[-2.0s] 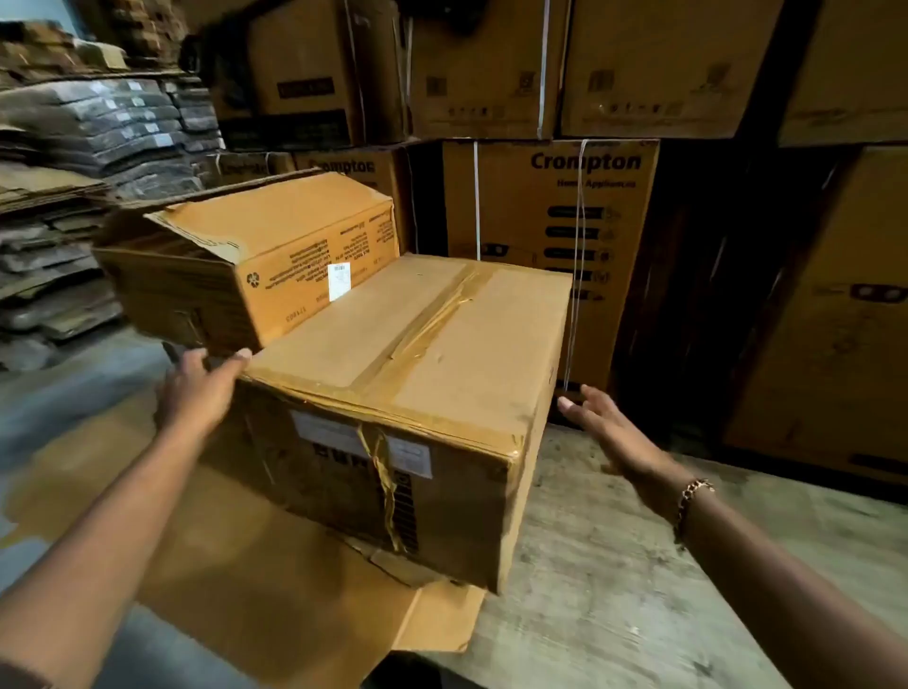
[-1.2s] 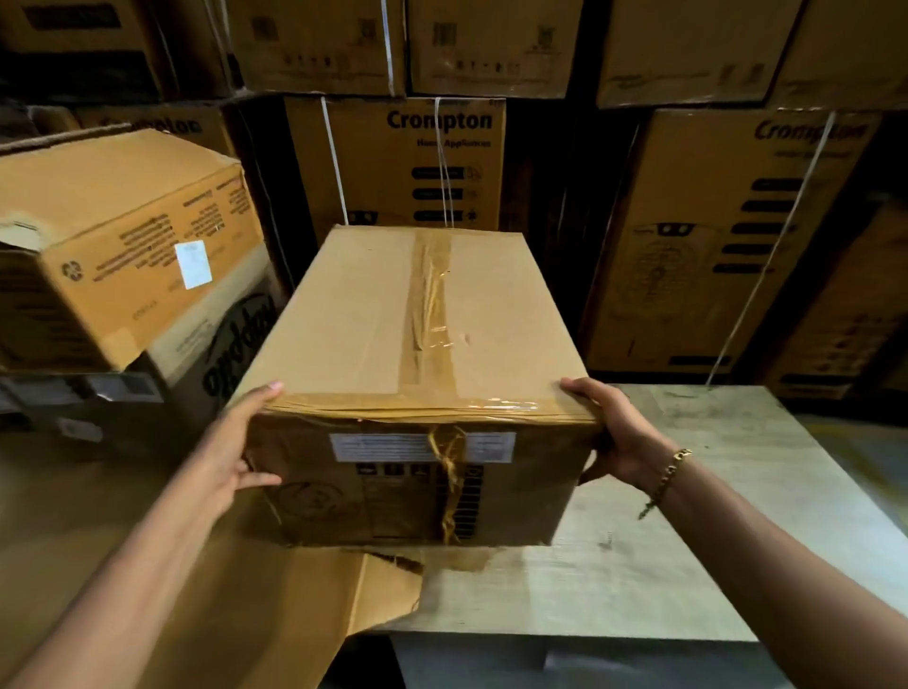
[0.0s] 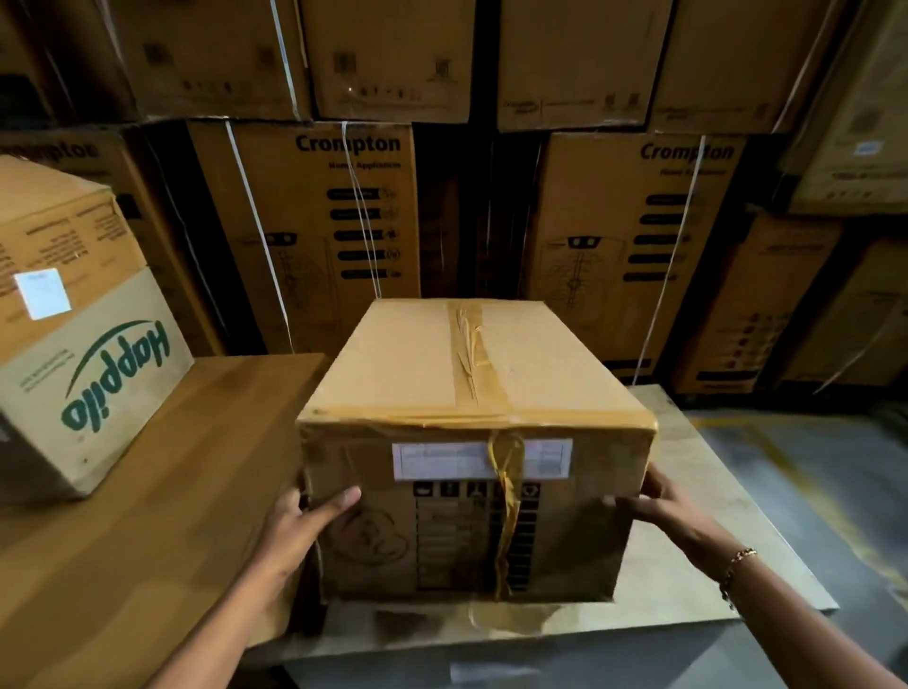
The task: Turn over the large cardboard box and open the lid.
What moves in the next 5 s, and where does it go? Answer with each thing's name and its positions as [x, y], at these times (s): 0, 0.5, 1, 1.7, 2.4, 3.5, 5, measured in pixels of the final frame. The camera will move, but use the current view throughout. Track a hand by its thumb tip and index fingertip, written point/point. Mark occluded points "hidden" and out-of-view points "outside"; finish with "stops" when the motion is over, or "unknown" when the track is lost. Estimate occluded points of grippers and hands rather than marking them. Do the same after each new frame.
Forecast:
large brown cardboard box: [475, 443] [474, 356] [481, 392] [480, 392] [483, 458] [483, 456] [475, 459]
left hand: [367, 483]/[339, 478] [333, 282]/[335, 305] [328, 262]/[343, 284] [365, 425]/[341, 416] [373, 393]/[347, 392] [385, 531]/[334, 456] [341, 481]/[318, 487]
right hand: [612, 501]/[606, 457] [613, 262]/[617, 273] [603, 236]/[605, 284] [582, 456]/[585, 442] [572, 387]/[585, 384] [610, 541]/[629, 473] [625, 482]/[620, 497]

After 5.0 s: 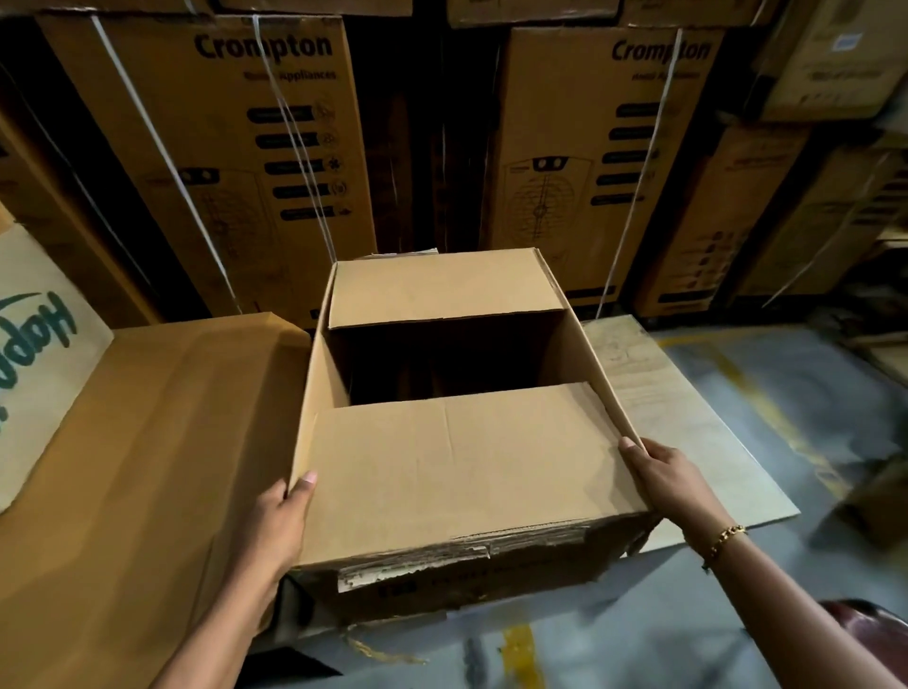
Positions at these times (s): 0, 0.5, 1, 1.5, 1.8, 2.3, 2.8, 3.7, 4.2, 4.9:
large brown cardboard box: [461, 426] [565, 401] [695, 389] [703, 391] [715, 395] [714, 395] [757, 407] [730, 390] [653, 389] [640, 372]
left hand: [311, 472]/[285, 477] [443, 432]/[440, 447] [616, 411]/[588, 432] [635, 392]/[602, 420] [616, 397]/[627, 415] [665, 385]/[649, 415] [787, 494]/[687, 452] [743, 506]/[625, 420] [575, 351]/[544, 308] [563, 354]/[552, 293]
right hand: [623, 437]/[616, 450] [737, 384]/[725, 391] [872, 381]/[854, 393] [808, 329]/[802, 327] [866, 308]/[853, 325] [842, 328]/[829, 340] outside outside/[903, 380] [681, 325]/[689, 296] [648, 247]/[649, 236]

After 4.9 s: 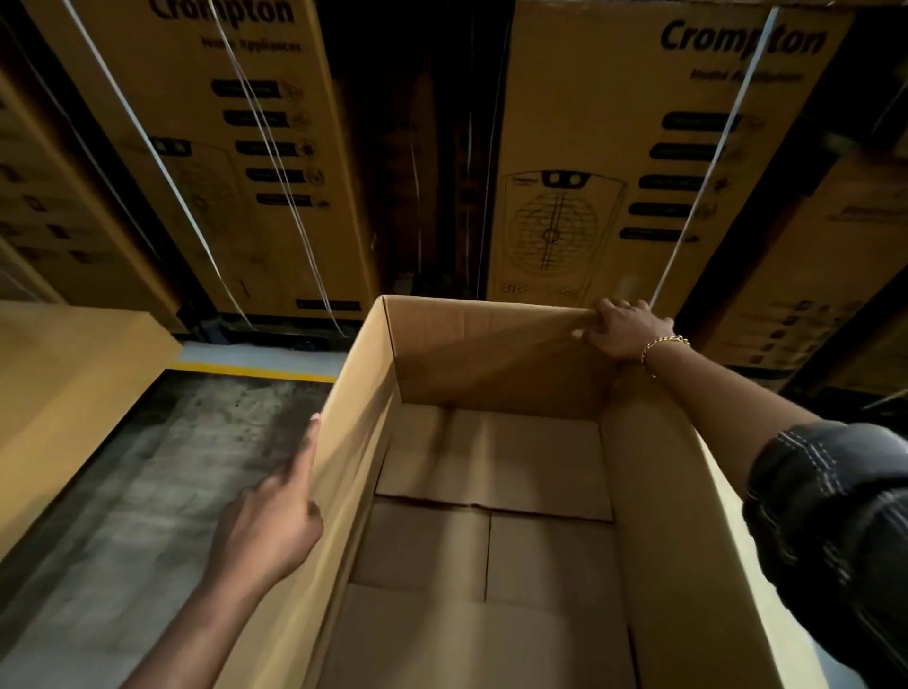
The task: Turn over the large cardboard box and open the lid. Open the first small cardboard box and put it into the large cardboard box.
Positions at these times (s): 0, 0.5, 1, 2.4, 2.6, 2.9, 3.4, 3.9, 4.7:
large brown cardboard box: [504, 519] [491, 522] [489, 613] outside stops
left hand: [318, 491]/[302, 402] [318, 496]/[306, 406] [306, 555]/[269, 476] outside outside outside outside outside outside
right hand: [577, 334]/[597, 315] [633, 376]/[652, 320] [714, 634]/[750, 554] unknown

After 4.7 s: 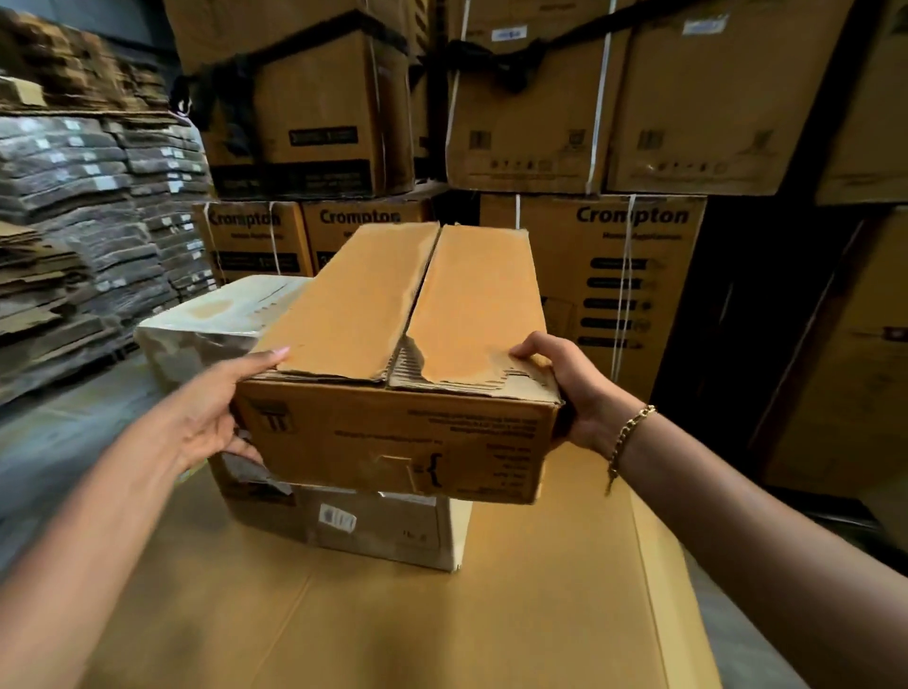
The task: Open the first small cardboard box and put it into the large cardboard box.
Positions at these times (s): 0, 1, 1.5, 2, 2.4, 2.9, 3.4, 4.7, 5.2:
small orange cardboard box: [414, 362] outside outside outside outside outside outside outside outside
left hand: [302, 353]/[301, 370] outside/[852, 674] outside/[895, 549] outside outside outside outside outside outside
right hand: [514, 352]/[508, 385] outside outside outside outside outside outside outside outside

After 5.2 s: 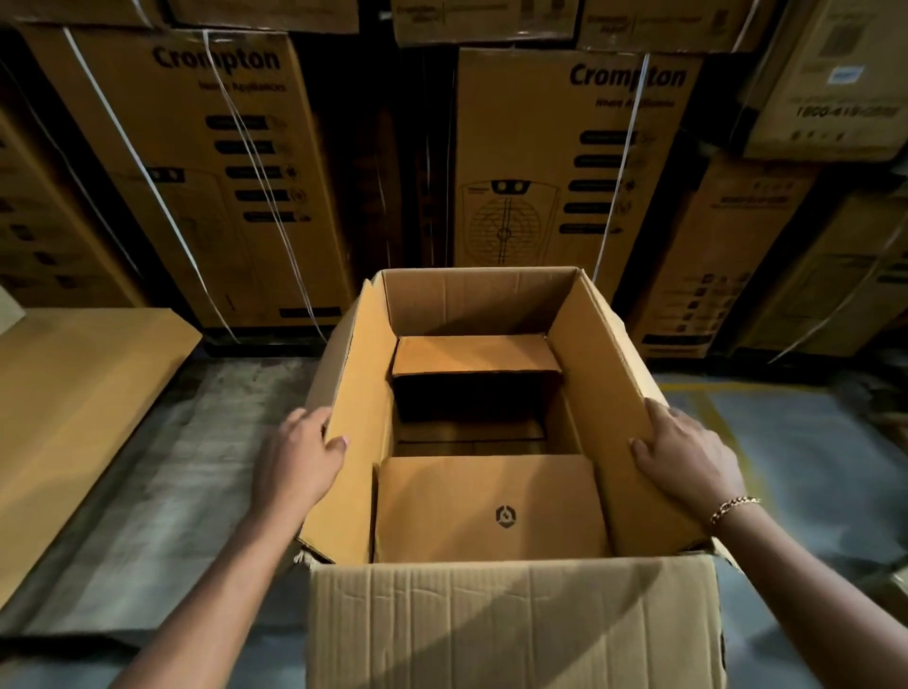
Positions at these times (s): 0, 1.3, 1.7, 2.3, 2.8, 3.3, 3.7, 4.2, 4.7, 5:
small orange cardboard box: [485, 448] [498, 438] [505, 445] [493, 431] [476, 418] [480, 409] [477, 417] [483, 419] stops
left hand: [340, 432]/[326, 411] [408, 543]/[411, 532] [466, 562]/[440, 532] [430, 406]/[403, 359] [387, 335]/[377, 308] [384, 330]/[385, 299] [388, 342]/[389, 308] [393, 339]/[390, 302] [390, 340]/[386, 302] [393, 335]/[385, 297]
right hand: [634, 436]/[648, 403] [579, 542]/[584, 497] [576, 521]/[581, 462] [549, 518]/[538, 457] [496, 397]/[510, 368] [500, 328]/[518, 285] [502, 312]/[516, 275] [534, 324]/[539, 284] [577, 331]/[577, 319] [563, 317]/[570, 306]

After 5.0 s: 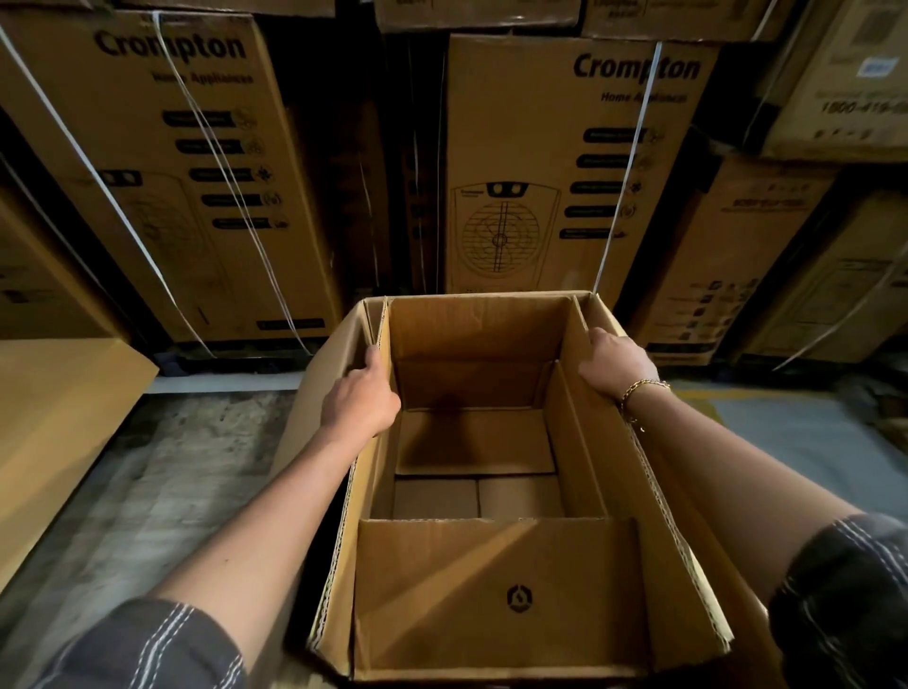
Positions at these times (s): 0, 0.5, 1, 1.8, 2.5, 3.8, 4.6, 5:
small orange cardboard box: [492, 490] [492, 483] [490, 475] [494, 487] [512, 533] [493, 491] [490, 455] [497, 465]
left hand: [378, 389]/[367, 340] [379, 392]/[363, 338] [377, 395]/[367, 340] [383, 398]/[364, 340] [371, 541]/[337, 477] [405, 419]/[365, 380] [381, 425]/[372, 372] [389, 424]/[379, 373]
right hand: [584, 362]/[590, 345] [558, 348]/[562, 302] [548, 329]/[561, 287] [516, 458]/[542, 459] [582, 677]/[566, 640] [533, 399]/[528, 360] [524, 288]/[545, 280] [528, 307]/[551, 283]

